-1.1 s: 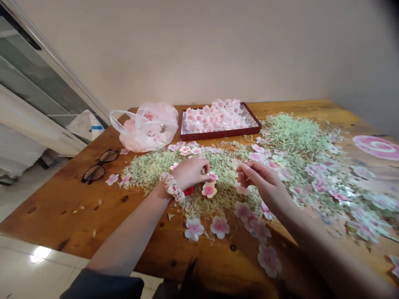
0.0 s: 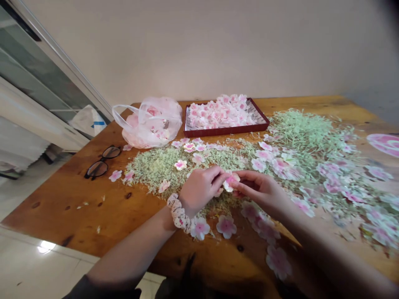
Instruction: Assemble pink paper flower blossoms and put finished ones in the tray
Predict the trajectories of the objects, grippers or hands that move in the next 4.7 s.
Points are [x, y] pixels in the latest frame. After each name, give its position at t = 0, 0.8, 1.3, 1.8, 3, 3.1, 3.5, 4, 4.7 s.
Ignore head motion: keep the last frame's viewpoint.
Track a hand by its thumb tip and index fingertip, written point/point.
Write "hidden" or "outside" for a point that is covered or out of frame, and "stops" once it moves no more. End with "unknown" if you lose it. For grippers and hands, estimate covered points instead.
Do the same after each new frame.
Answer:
pink and white paper flower: [231, 182] [236, 173] [232, 179] [221, 165] [233, 170] [234, 171] [234, 174] [233, 176] [229, 173]
pale pink paper flower: [252, 188] [252, 188] [252, 188] [231, 191] [238, 173] [238, 172] [236, 176] [234, 177] [231, 175]
left hand: [228, 176]/[225, 181] [239, 184]/[228, 180] [222, 167]/[218, 178] [222, 164]/[225, 163] [230, 171]/[230, 164] [231, 172]/[231, 166] [234, 176]/[228, 165] [234, 174]/[230, 168] [233, 174]/[228, 178]
right hand: [232, 184]/[227, 181] [237, 176]/[235, 172] [233, 181]/[232, 174] [232, 187]/[241, 188] [238, 175]/[237, 169] [238, 174]/[239, 172] [239, 174]/[240, 176] [237, 176]/[237, 180] [238, 187]/[239, 189]

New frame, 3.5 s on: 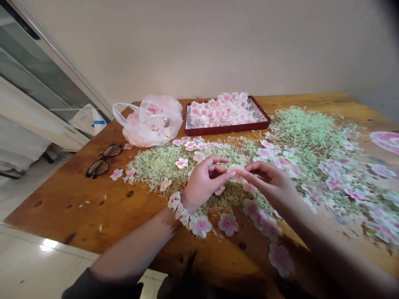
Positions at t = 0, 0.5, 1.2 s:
left hand: [236, 174]/[230, 163] [235, 172]/[232, 166] [235, 172]/[230, 176]
right hand: [241, 172]/[242, 174] [239, 174]/[239, 178] [240, 185]/[240, 188]

